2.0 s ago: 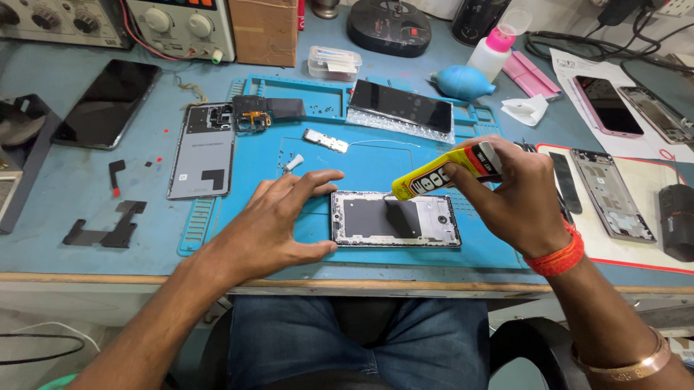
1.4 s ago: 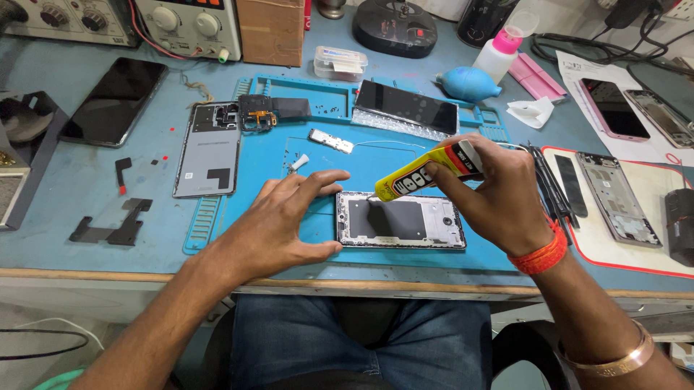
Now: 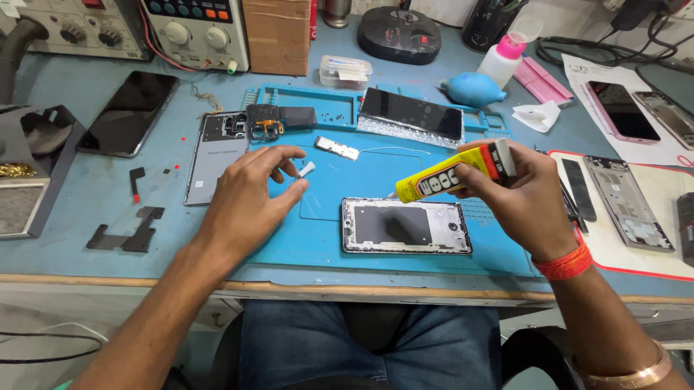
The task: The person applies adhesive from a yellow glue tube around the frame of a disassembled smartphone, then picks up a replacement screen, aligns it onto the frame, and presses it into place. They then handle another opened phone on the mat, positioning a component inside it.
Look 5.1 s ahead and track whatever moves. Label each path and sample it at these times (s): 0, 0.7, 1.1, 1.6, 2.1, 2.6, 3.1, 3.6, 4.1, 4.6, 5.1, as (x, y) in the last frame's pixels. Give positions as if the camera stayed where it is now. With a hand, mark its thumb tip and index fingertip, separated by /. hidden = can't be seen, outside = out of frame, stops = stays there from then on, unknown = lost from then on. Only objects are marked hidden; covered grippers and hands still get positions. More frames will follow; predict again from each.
yellow glue tube: (452, 175) (462, 172) (465, 172) (465, 173) (465, 174) (466, 173) (466, 174) (468, 179) stops
small white glue cap: (307, 169) (346, 154) (367, 168) (374, 171) (374, 172) (375, 172) (376, 174) (386, 179) (385, 183) stops
left hand: (306, 187)/(304, 158) (343, 162)/(341, 149) (380, 178)/(384, 162) (386, 183)/(389, 166) (388, 184)/(392, 167) (389, 185)/(392, 167) (389, 185)/(391, 168) (397, 194)/(397, 171) (395, 186)/(398, 176) (397, 186)/(398, 168) (391, 182)/(393, 180)
right hand: (461, 168)/(459, 154) (489, 167)/(477, 165) (493, 169)/(477, 168) (494, 168)/(475, 169) (494, 168)/(476, 169) (495, 168)/(475, 171) (493, 169)/(476, 170) (492, 175)/(478, 170) stops

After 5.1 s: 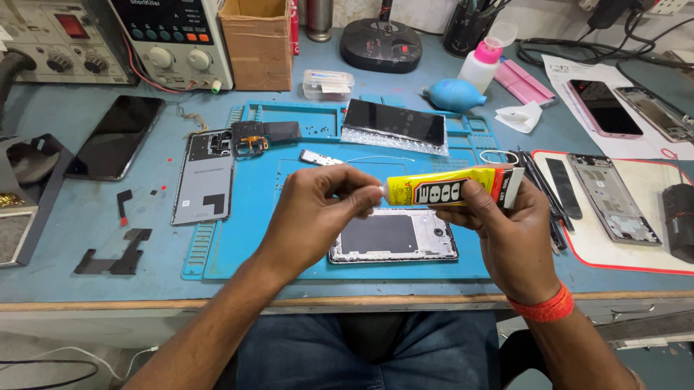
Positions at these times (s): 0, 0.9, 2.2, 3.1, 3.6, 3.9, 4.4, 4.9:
yellow glue tube: (450, 188) (488, 169) (483, 186) stops
small white glue cap: (376, 192) (433, 161) (435, 170) stops
phone frame with black centre: (393, 235) (393, 235) (395, 230) (397, 213) (399, 211) (394, 209) (395, 209) (393, 220)
left hand: (377, 190)/(380, 188) (353, 230)/(355, 160) (334, 261)/(337, 171) (338, 219)/(328, 172) (338, 213)/(328, 172) (339, 210)/(328, 172) (340, 212)/(329, 172) (341, 238)/(328, 181)
right hand: (474, 181)/(463, 173) (522, 157)/(508, 158) (446, 265)/(436, 175) (453, 230)/(450, 175) (446, 232)/(452, 167) (401, 272)/(417, 205) (362, 276)/(370, 208) (397, 276)/(407, 211)

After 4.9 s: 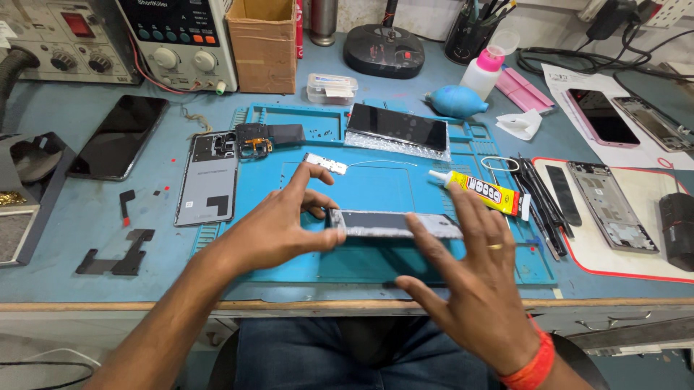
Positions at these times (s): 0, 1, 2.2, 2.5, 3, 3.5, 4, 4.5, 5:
phone frame with black centre: (395, 224) (392, 239) stops
replacement screen with copper back: (397, 127) (398, 129) (428, 74) (446, 121) (412, 192) (405, 206) (512, 157) (511, 164) (504, 159)
left hand: (342, 242)/(330, 184) (325, 275)/(326, 186) (269, 168)/(283, 159) (282, 167)/(300, 186) (324, 149)/(376, 147) (383, 187)/(390, 178) (423, 235)/(414, 211) (427, 249)/(426, 248) (398, 252)/(397, 215)
right hand: (399, 280)/(409, 216) (425, 162)/(422, 114) (458, 111)/(429, 99) (508, 151)/(431, 151) (485, 218)/(393, 221) (477, 240)/(381, 236) (477, 211)/(483, 158) (460, 226)/(487, 162) (461, 223)/(479, 158)

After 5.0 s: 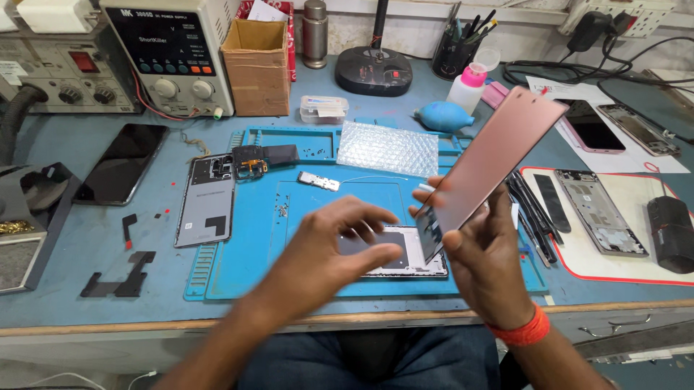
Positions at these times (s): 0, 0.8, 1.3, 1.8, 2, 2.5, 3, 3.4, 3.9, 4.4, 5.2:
phone frame with black centre: (396, 252) (385, 251) (369, 223) (365, 211) (365, 212) (366, 212) (367, 208) (366, 204) (364, 205) stops
replacement screen with copper back: (488, 170) (524, 145) (485, 154) (430, 184) (430, 185) (420, 187) (409, 191) (392, 193) (380, 194) (379, 194) (372, 197)
left hand: (392, 264)/(391, 228) (323, 286)/(344, 201) (330, 244)/(324, 173) (333, 218)/(314, 158) (335, 217)/(315, 156) (341, 218)/(317, 155) (346, 216)/(322, 155) (350, 211)/(327, 151) (350, 208)/(328, 149) (349, 207)/(326, 150) (348, 212)/(326, 151)
right hand: (451, 233)/(466, 170) (485, 200)/(503, 148) (447, 221)/(484, 153) (409, 240)/(439, 176) (409, 242)/(438, 177) (406, 246)/(432, 179) (405, 252)/(418, 185) (404, 254)/(397, 191) (403, 250)/(390, 192) (403, 251)/(390, 192) (400, 254)/(386, 196)

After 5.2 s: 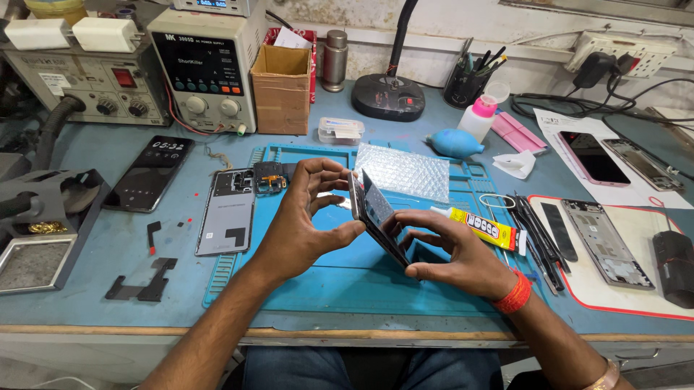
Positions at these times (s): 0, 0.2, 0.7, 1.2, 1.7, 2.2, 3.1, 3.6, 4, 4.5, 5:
phone frame with black centre: (377, 227) (378, 227) (377, 228) (376, 228) (375, 228) (374, 229) (394, 224) (398, 225) (393, 215) (392, 221) (392, 225)
replacement screen with copper back: (383, 217) (385, 216) (382, 217) (378, 219) (378, 220) (378, 222) (394, 222) (398, 225) (393, 215) (392, 222) (392, 226)
left hand: (360, 230)/(342, 171) (360, 231)/(342, 172) (360, 231)/(341, 172) (361, 233)/(342, 173) (361, 233)/(341, 173) (358, 235)/(341, 176) (370, 224)/(356, 180) (368, 221)/(363, 193) (349, 213)/(343, 185) (346, 217)/(343, 183) (348, 220)/(348, 191)
right hand: (408, 274)/(396, 216) (409, 274)/(399, 216) (408, 273)/(397, 216) (405, 276)/(392, 218) (404, 276)/(392, 219) (402, 278)/(387, 222) (419, 261)/(414, 208) (418, 264)/(421, 210) (466, 227)/(471, 194) (467, 230)/(463, 214) (467, 229)/(466, 222)

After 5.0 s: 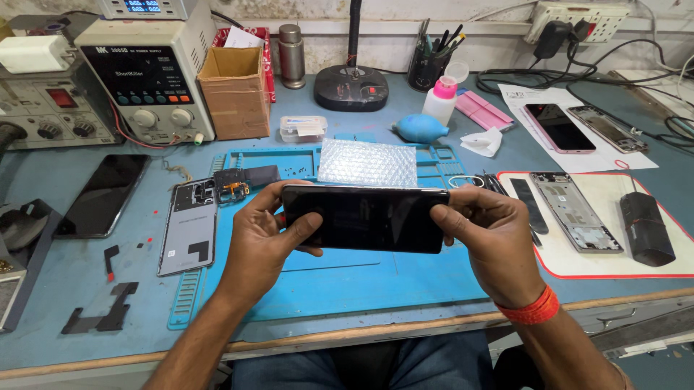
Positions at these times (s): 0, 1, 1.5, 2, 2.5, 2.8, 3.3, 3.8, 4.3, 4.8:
phone frame with black centre: (364, 219) (359, 218) (359, 221) (356, 223) (357, 226) (357, 227) (366, 209) (370, 207) (360, 203) (367, 215)
left hand: (318, 220)/(316, 190) (316, 212)/(317, 195) (314, 214)/(315, 199) (308, 218)/(309, 209) (310, 218)/(312, 214) (308, 217)/(299, 205) (317, 220)/(314, 182) (316, 218)/(310, 189) (307, 215)/(301, 188) (307, 228)/(313, 194)
right hand: (438, 213)/(438, 207) (435, 216)/(425, 188) (426, 228)/(418, 192) (427, 224)/(411, 197) (423, 229)/(406, 199) (422, 226)/(403, 202) (422, 219)/(428, 211) (426, 220)/(431, 203) (419, 215)/(420, 196) (428, 229)/(429, 216)

